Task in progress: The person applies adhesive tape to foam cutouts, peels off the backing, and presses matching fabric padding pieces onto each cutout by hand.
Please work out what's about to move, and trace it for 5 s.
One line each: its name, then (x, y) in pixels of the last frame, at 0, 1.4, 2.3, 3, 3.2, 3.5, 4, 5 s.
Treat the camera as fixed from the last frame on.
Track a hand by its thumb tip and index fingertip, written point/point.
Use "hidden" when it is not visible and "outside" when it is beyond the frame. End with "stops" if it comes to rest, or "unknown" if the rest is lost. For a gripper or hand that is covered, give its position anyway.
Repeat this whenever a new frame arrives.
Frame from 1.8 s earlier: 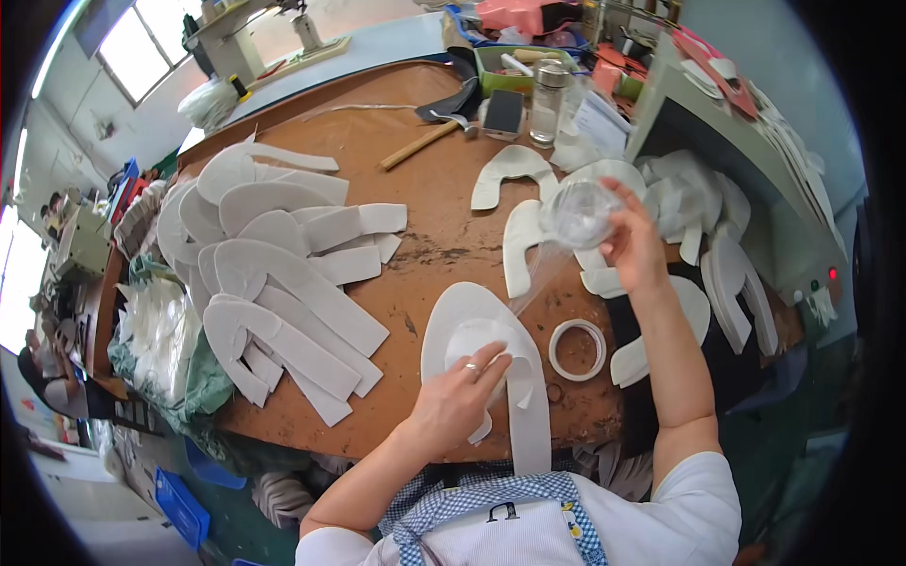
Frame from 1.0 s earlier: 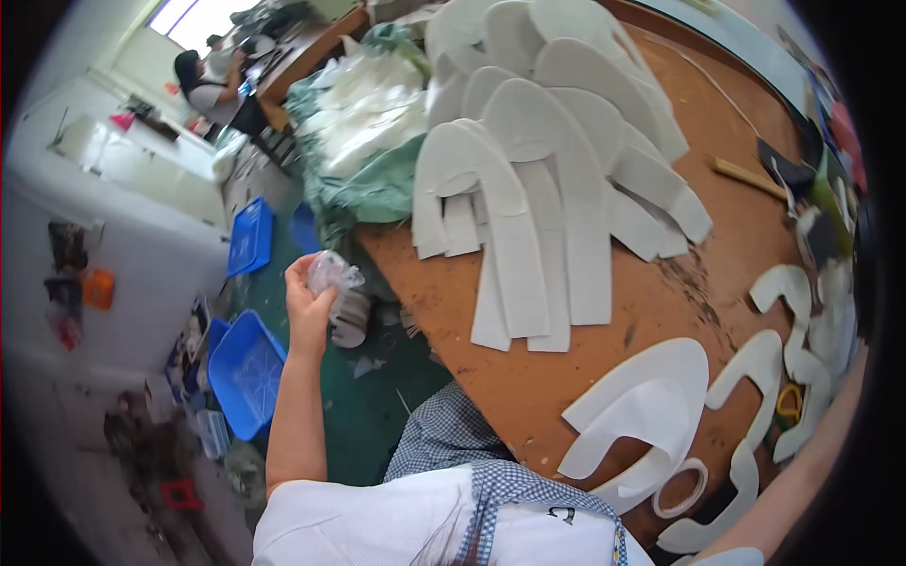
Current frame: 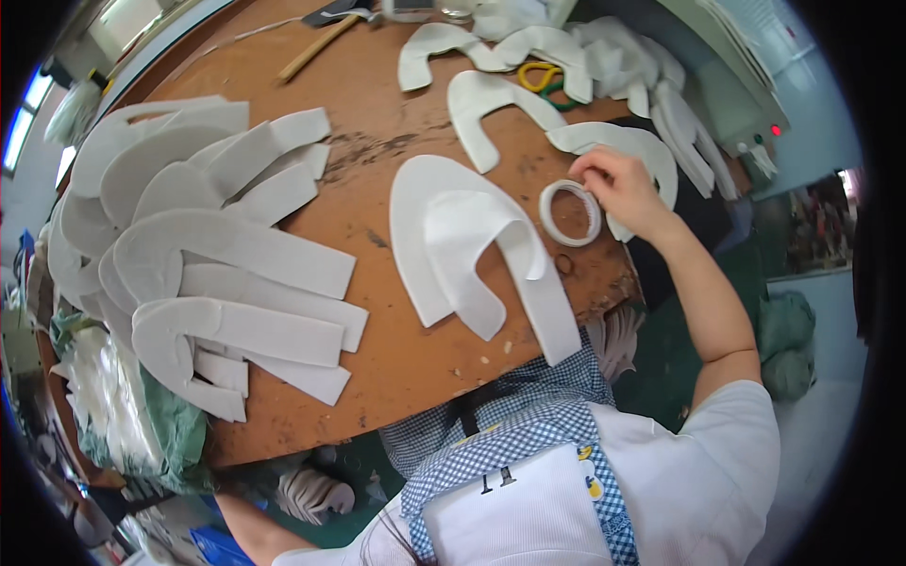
cream tape roll: (569, 212) (540, 207) (377, 97) (374, 115) stops
white tape roll: (571, 215) (612, 114) (594, 110) (579, 220) (596, 234) (600, 242) (624, 232) (660, 258)
left hand: (197, 453)/(198, 457) (523, 252)/(525, 237) (355, 104)/(353, 110) (564, 259)/(561, 234) (572, 271)/(572, 249) (574, 270)/(574, 250) (597, 267)/(592, 259) (457, 217)/(437, 217)
right hand: (587, 173)/(579, 172) (619, 127)/(609, 124) (611, 127)/(593, 127) (578, 206)/(563, 184) (600, 211)/(592, 184) (610, 225)/(605, 194) (653, 267)/(634, 226) (593, 261)/(602, 250)

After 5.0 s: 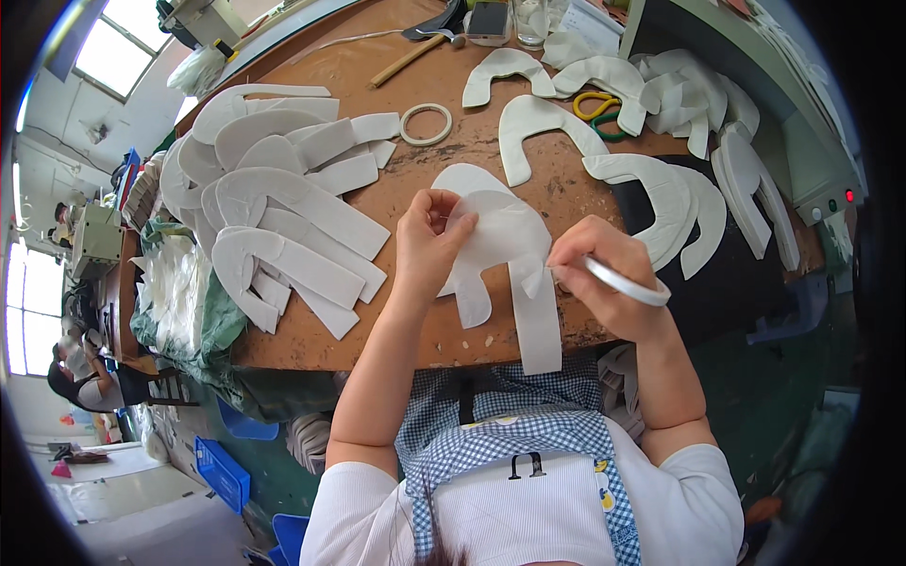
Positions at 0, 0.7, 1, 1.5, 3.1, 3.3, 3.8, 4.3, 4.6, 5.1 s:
white tape roll: (626, 282) (645, 255) (646, 256) (645, 257) (592, 290) (577, 292) (562, 290) (563, 308) (554, 319) (553, 329)
white U-shaped fabric padding piece: (495, 231) (506, 283) (470, 270) (470, 275) (489, 289) (493, 305) (492, 316) (483, 312) (474, 320) (473, 323)
left hand: (473, 215)/(461, 213) (477, 251)/(478, 253) (434, 251)/(437, 248) (423, 265)/(424, 257) (482, 268)/(487, 267) (482, 268)/(484, 269) (480, 275)/(482, 277) (472, 267)/(476, 274) (469, 271)/(468, 280) (471, 275)/(468, 279)
right hand: (559, 270)/(566, 261) (601, 211)/(595, 210) (596, 219)/(591, 218) (601, 223)/(597, 218) (529, 265)/(530, 253) (517, 271)/(521, 263) (507, 280)/(498, 263) (511, 293)/(505, 277) (498, 305)/(495, 295) (496, 324)/(500, 316)

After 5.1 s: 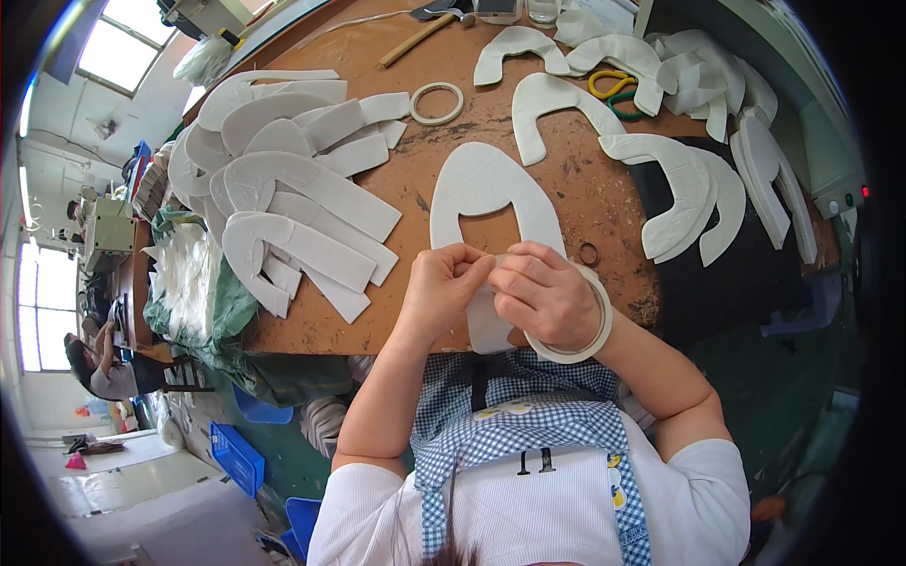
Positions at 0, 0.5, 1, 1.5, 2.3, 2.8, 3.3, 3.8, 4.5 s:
white tape roll: (569, 316) (660, 351) (805, 251) (782, 242) (745, 228) stops
white U-shaped fabric padding piece: (487, 307) (447, 273) (373, 294) (463, 310) (497, 279) (507, 244) (532, 205) (530, 211) (498, 213)
white U-shaped foam cutout: (478, 175) (478, 175) (478, 175) (478, 175) (478, 175) (478, 175) (478, 175) (474, 199) (492, 203)
translucent backing film: hidden (531, 329) (726, 319) (739, 313) (760, 303) stops
left hand: (486, 256)/(482, 261) (406, 235)/(408, 239) (355, 259)/(360, 239) (431, 287)/(437, 272) (482, 246)/(471, 232) (506, 236)/(501, 235) (473, 246)/(465, 221) (461, 258)/(456, 222) (465, 212)/(457, 223)
right hand: (510, 308)/(514, 300) (606, 357)/(618, 356) (764, 266)/(754, 258) (712, 199)/(717, 201) (520, 279)/(527, 210) (529, 238)/(526, 229) (567, 201)/(563, 204) (568, 195)/(564, 199) (509, 190)/(523, 195)

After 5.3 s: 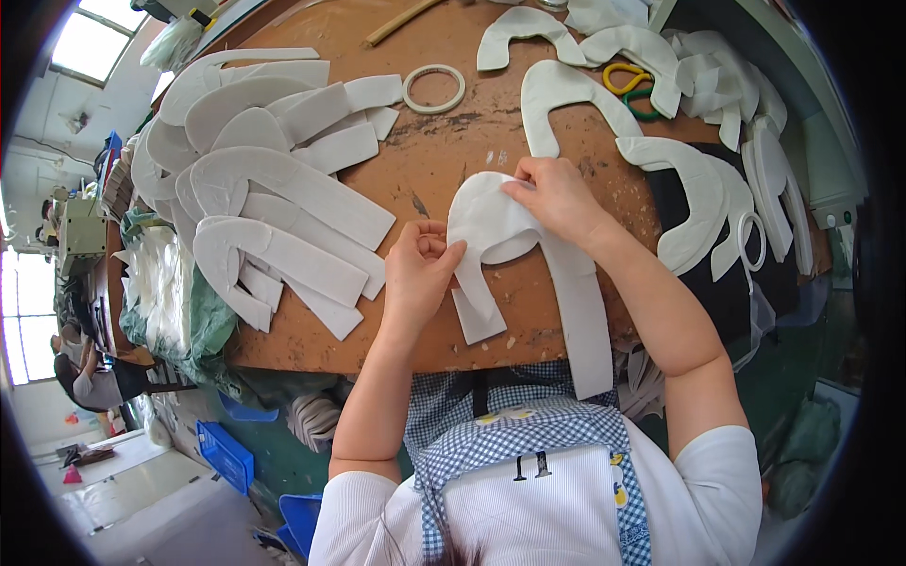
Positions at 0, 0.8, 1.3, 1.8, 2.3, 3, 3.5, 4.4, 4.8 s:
white U-shaped fabric padding piece: (490, 215) (499, 211) (511, 207) (500, 205) (513, 203) (512, 219) (510, 299) (252, 204) (231, 221)
white U-shaped foam cutout: (488, 208) (488, 208) (488, 208) (488, 208) (509, 204) (507, 222) (513, 300) (260, 201) (239, 213)
left hand: (461, 242)/(445, 234) (486, 255)/(468, 202) (540, 275)/(547, 220) (493, 237)/(477, 190) (490, 232)/(463, 196) (494, 260)/(477, 249) (512, 319)/(521, 299) (265, 230)/(235, 211) (508, 294)/(509, 251)
right hand: (506, 187)/(521, 187) (515, 194)/(527, 183) (579, 244)/(592, 221) (498, 253)/(511, 193) (557, 238)/(570, 203) (565, 200)/(555, 196) (583, 216)/(562, 225) (681, 201)/(706, 204) (684, 209)/(718, 209)

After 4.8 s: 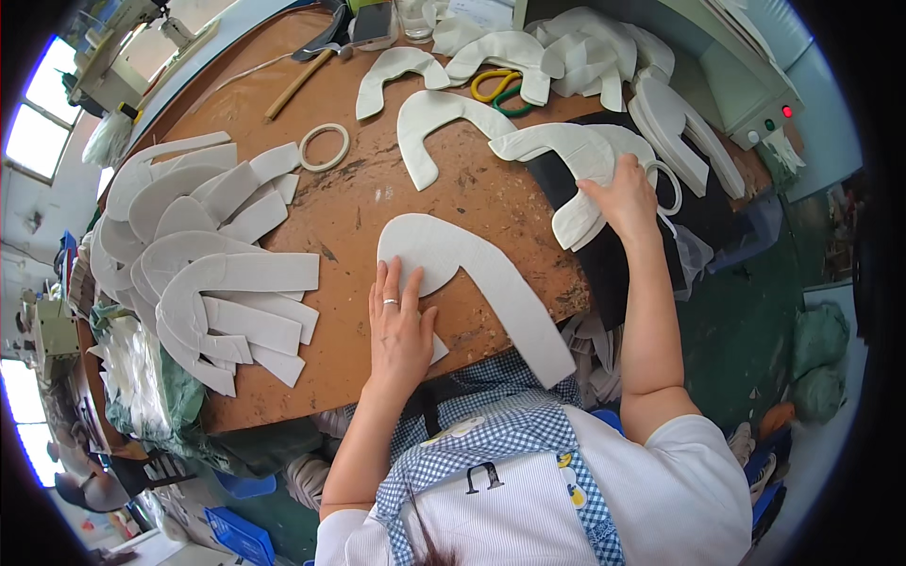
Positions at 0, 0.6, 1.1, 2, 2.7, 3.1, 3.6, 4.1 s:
white U-shaped foam cutout: (420, 248) (400, 248) stops
white U-shaped fabric padding piece: (583, 153) (410, 233) (379, 254) (393, 250) (595, 148) (444, 261) (418, 254) (415, 256)
white U-shaped fabric padding piece: (586, 158) (415, 226) (369, 243) (375, 246) (294, 120) (334, 144) stops
left hand: (427, 310)/(414, 271) (431, 264)/(418, 243) (401, 271)/(407, 264) (411, 265)/(415, 260) (259, 147)/(264, 150) (392, 250)/(406, 267) (383, 252)/(380, 265) (382, 255)/(377, 267)
right hand: (583, 183)/(619, 170) (461, 269)/(439, 238) (437, 283)/(420, 258) (431, 272)/(424, 259) (637, 140)/(628, 131) (454, 225)/(451, 227) (420, 226)/(430, 224) (420, 225)/(429, 223)

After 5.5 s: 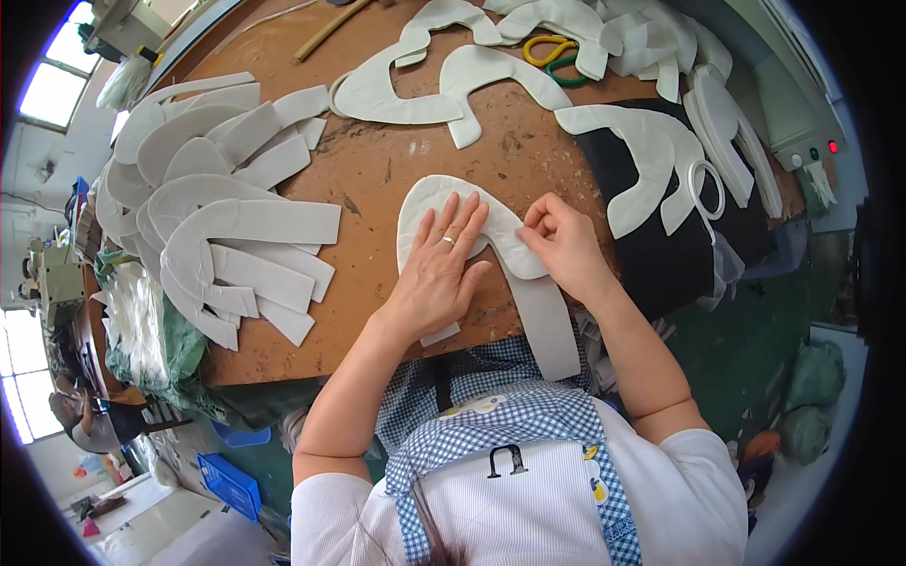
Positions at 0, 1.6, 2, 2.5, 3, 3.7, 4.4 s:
white U-shaped foam cutout: (439, 212) (430, 212) (425, 219) (440, 231) (461, 185) (484, 179) (180, 247)
white U-shaped fabric padding piece: (453, 212) (424, 208) (418, 217) (434, 228) (278, 288) (637, 134) (715, 156)
left hand: (481, 264)/(485, 204) (454, 224)/(447, 225) (447, 232)/(453, 232) (472, 246)/(474, 248) (228, 341)/(230, 327) (452, 196)/(427, 165) (159, 291)/(131, 290)
right hand: (521, 232)/(533, 225) (489, 261)/(479, 229) (484, 261)/(471, 227) (485, 238)/(473, 221) (518, 185)/(511, 174) (663, 140)/(645, 131) (732, 152)/(729, 159)

